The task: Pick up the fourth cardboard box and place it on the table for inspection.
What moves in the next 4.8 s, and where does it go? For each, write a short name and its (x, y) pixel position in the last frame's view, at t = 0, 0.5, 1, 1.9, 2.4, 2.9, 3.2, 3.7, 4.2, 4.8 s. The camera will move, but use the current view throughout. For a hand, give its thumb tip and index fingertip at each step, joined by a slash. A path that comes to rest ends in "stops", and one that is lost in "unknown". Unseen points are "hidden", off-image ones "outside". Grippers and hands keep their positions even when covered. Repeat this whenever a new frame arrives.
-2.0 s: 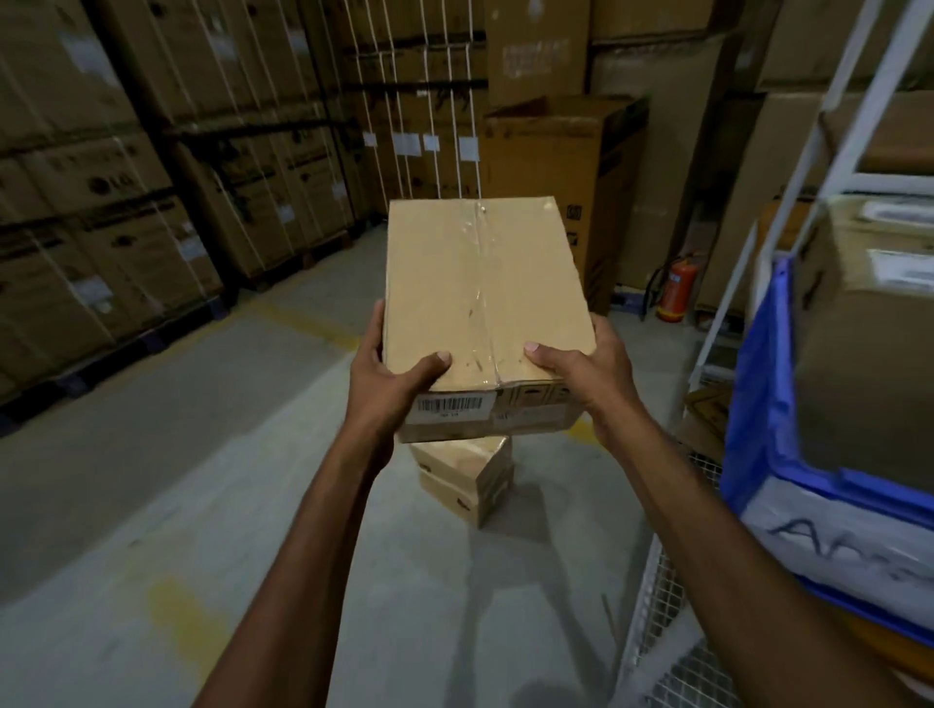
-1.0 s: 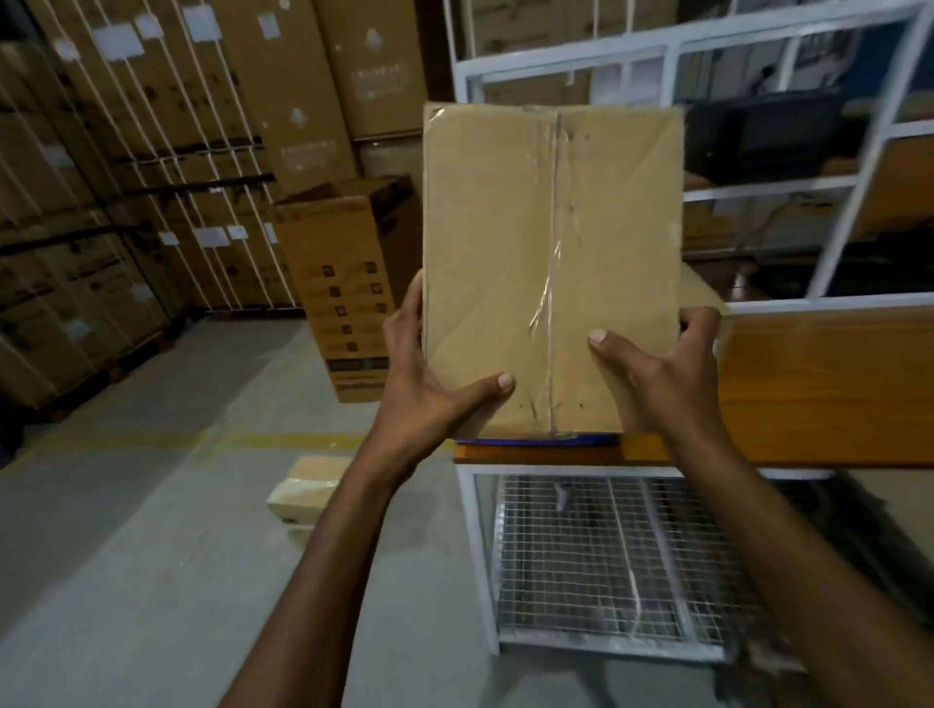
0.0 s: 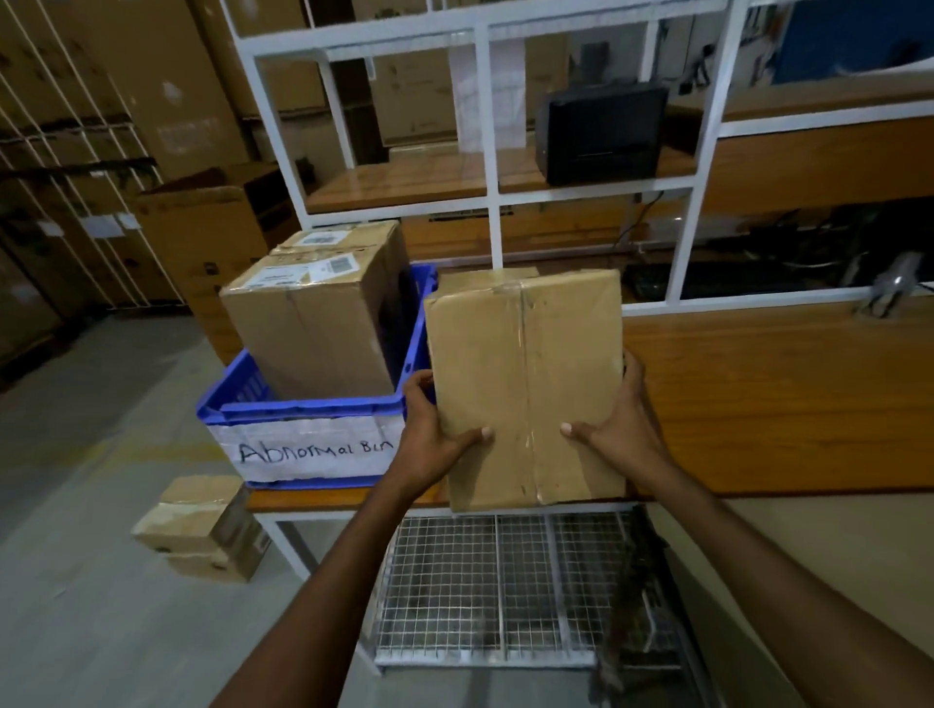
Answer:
taped PICO cardboard box with barcode labels: (528, 390) (527, 381) (529, 383) (524, 376) (528, 379) (535, 371) (534, 359) (549, 315) (556, 360) (552, 389)
left hand: (493, 430)/(438, 368) (494, 290)/(458, 271) (514, 302)/(467, 282) (499, 387)/(438, 350) (502, 445)/(444, 395) (502, 428)/(448, 402) (513, 441)/(451, 394) (517, 368)/(457, 313) (507, 354)/(460, 311) (516, 354)/(438, 312)
right hand: (559, 426)/(621, 350) (579, 283)/(615, 255) (559, 286)/(595, 265) (548, 390)/(604, 350) (548, 439)/(610, 378) (563, 423)/(619, 387) (559, 434)/(629, 367) (581, 362)/(642, 303) (593, 331)/(639, 284) (581, 340)/(643, 300)

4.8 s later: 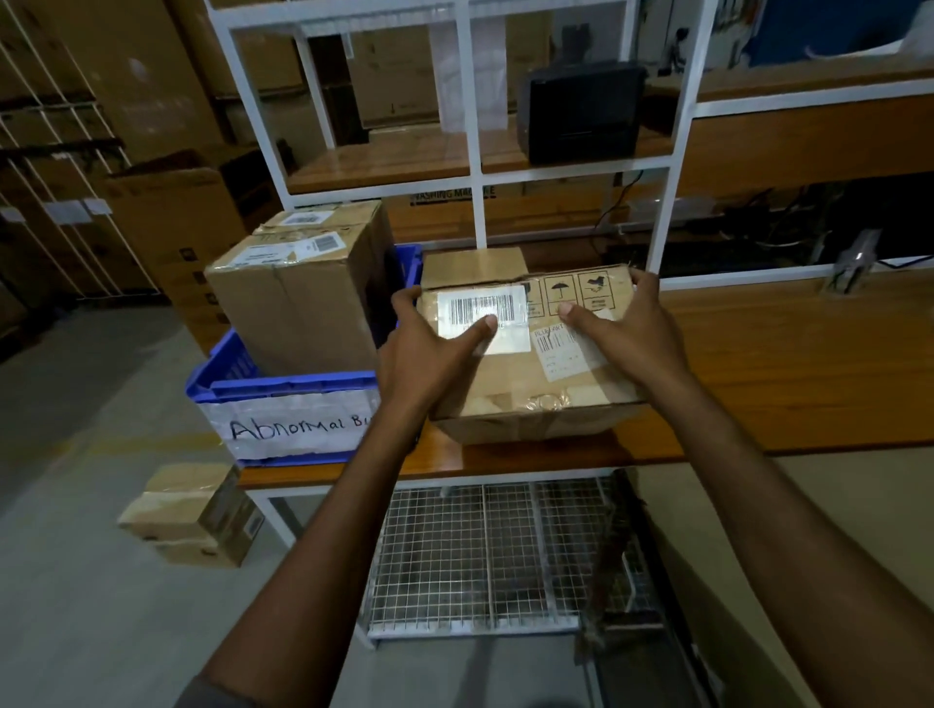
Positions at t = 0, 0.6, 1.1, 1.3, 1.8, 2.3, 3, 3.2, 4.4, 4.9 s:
taped PICO cardboard box with barcode labels: (534, 355) (531, 342) (530, 346) (531, 350) (534, 373) (530, 380) (524, 359) (522, 358) (542, 399) (545, 356)
left hand: (499, 320)/(424, 284) (514, 334)/(455, 282) (517, 333)/(458, 275) (522, 336)/(463, 281) (502, 304)/(452, 264) (498, 324)/(418, 264) (509, 399)/(434, 348) (508, 418)/(436, 373) (491, 348)/(441, 319) (492, 329)/(423, 288)
right hand: (561, 308)/(619, 269) (556, 314)/(613, 266) (563, 318)/(619, 265) (565, 316)/(620, 267) (564, 302)/(619, 253) (545, 324)/(605, 285) (546, 390)/(607, 343) (549, 413)/(609, 355) (578, 344)/(616, 308) (581, 332)/(634, 278)

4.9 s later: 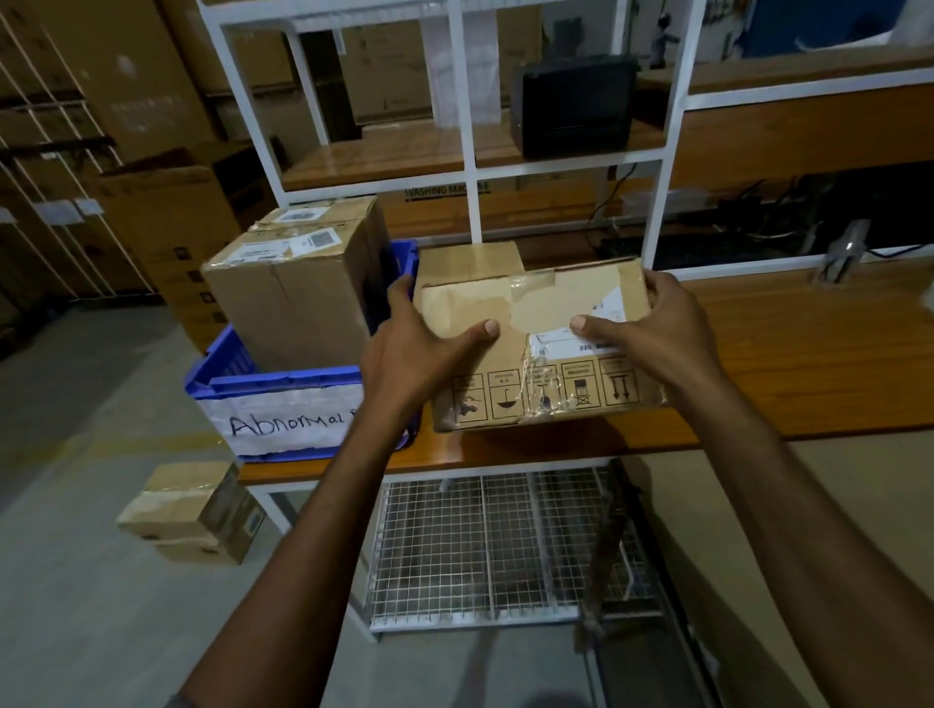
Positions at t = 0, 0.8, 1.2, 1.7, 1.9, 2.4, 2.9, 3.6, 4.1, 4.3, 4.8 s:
taped PICO cardboard box with barcode labels: (540, 346) (526, 365) (524, 365) (554, 354) (549, 359) (552, 334) (531, 360) (541, 353) (555, 359) (548, 363) (543, 366)
left hand: (488, 320)/(419, 280) (506, 333)/(452, 285) (500, 367)/(455, 290) (496, 359)/(465, 293) (494, 319)/(462, 282) (512, 307)/(469, 258) (486, 263)/(463, 256) (522, 363)/(478, 327) (528, 366)/(485, 316) (536, 398)/(502, 319) (522, 395)/(488, 330)
right hand: (575, 322)/(627, 268) (546, 303)/(597, 264) (551, 331)/(580, 276) (569, 378)/(604, 254) (545, 342)/(596, 291) (559, 324)/(617, 301) (570, 258)/(593, 239) (546, 349)/(593, 310) (568, 347)/(618, 312) (566, 377)/(607, 320) (565, 364)/(597, 330)

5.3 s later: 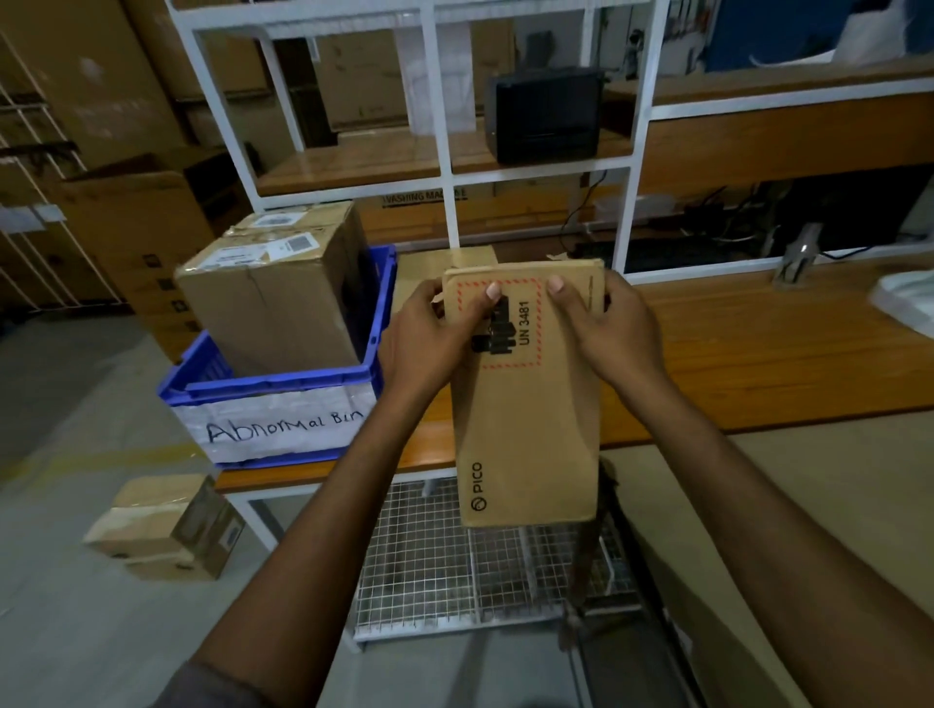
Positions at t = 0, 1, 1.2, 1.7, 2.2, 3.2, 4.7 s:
taped PICO cardboard box with barcode labels: (527, 391) (523, 390) (503, 356) (503, 386) (494, 316) (466, 203) (485, 211)
left hand: (497, 285)/(460, 282) (495, 369)/(456, 334) (485, 357)/(451, 303) (490, 368)/(455, 330) (482, 380)/(447, 324) (472, 299)/(399, 253) (451, 232)/(399, 149)
right hand: (554, 277)/(565, 281) (536, 352)/(561, 326) (525, 350)/(555, 310) (513, 359)/(552, 329) (509, 367)/(542, 321) (494, 266)/(537, 216) (507, 223)/(566, 98)

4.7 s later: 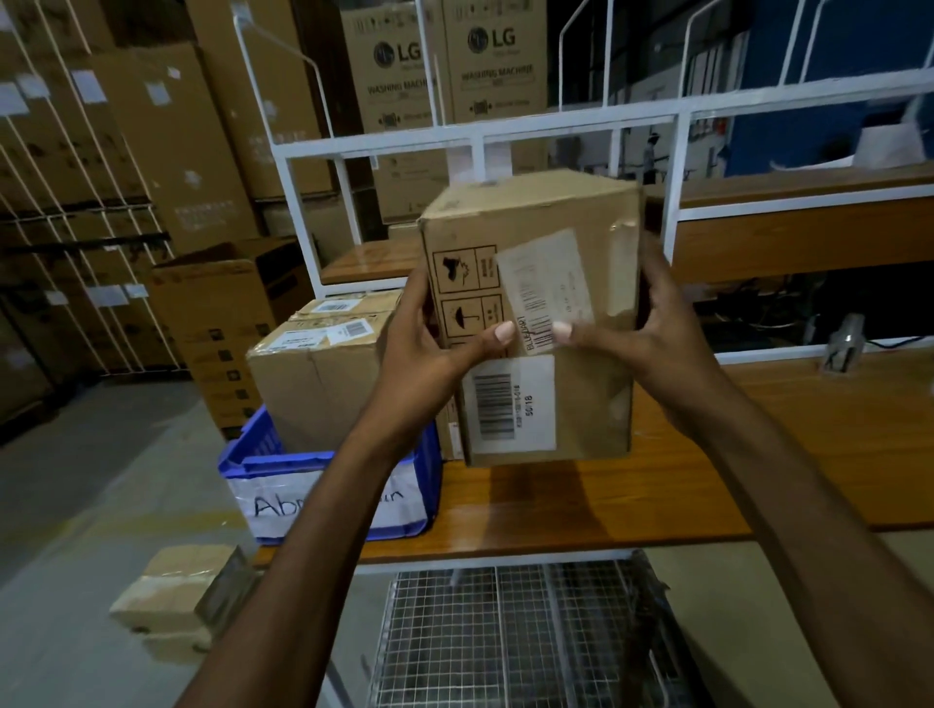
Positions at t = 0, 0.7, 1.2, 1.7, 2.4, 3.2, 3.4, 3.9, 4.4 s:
taped PICO cardboard box with barcode labels: (536, 318) (543, 313) (527, 307) (554, 318) (543, 384) (555, 360) (532, 371) (555, 408) (599, 403)
left hand: (505, 336)/(461, 266) (512, 353)/(478, 278) (511, 370)/(439, 273) (512, 373)/(471, 277) (522, 330)/(459, 248) (496, 325)/(474, 303) (458, 325)/(465, 313) (448, 331)/(437, 302) (542, 342)/(488, 290)
right hand: (556, 331)/(606, 227) (551, 338)/(595, 253) (560, 346)/(601, 237) (566, 381)/(623, 270) (563, 361)/(622, 243) (598, 319)/(607, 265) (600, 317)/(611, 268) (636, 301)/(689, 259) (704, 264)/(714, 260)

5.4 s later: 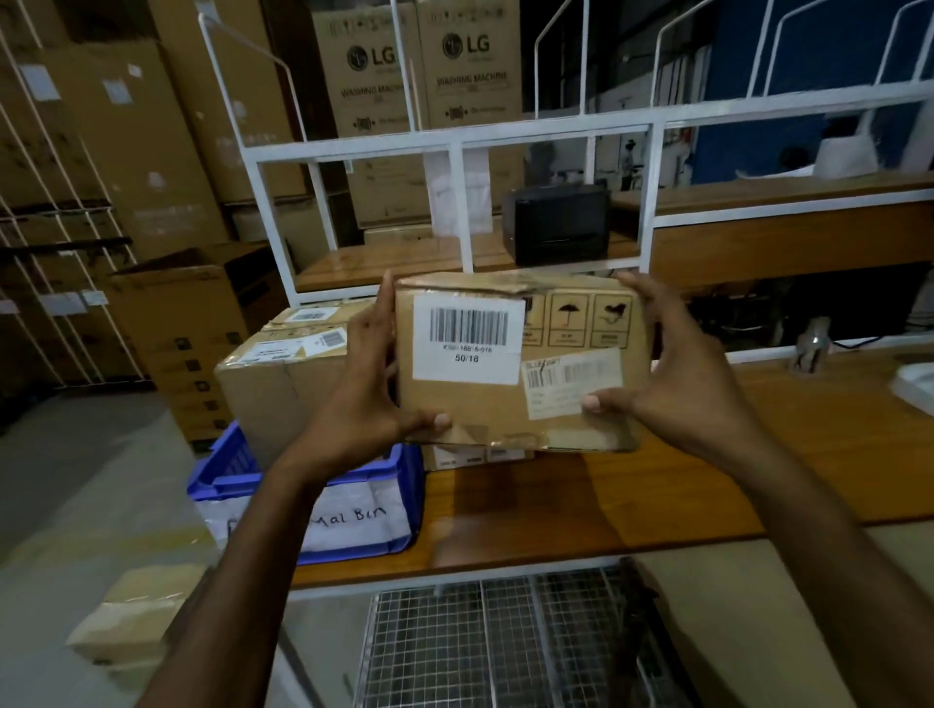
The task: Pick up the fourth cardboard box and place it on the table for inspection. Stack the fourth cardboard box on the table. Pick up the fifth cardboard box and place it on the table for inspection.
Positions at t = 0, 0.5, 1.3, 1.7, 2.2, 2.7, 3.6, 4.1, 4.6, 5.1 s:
taped PICO cardboard box with barcode labels: (521, 361) (462, 346) (471, 339) (468, 331) (468, 329) (451, 328) hidden hidden hidden hidden
left hand: (446, 417)/(388, 277) (418, 400)/(383, 330) (436, 375)/(414, 342) (433, 362)/(413, 329) (433, 361)/(411, 326) (343, 360)/(329, 344) outside outside (90, 598)/(85, 598) (157, 613)/(128, 633)
right hand: (582, 408)/(612, 279) (525, 403)/(547, 316) (513, 383)/(527, 327) (508, 372)/(516, 313) (507, 374)/(514, 313) (404, 346)/(414, 328) (37, 499)/(19, 479) (58, 504)/(53, 489) (137, 573)/(143, 560) (173, 600)/(190, 556)

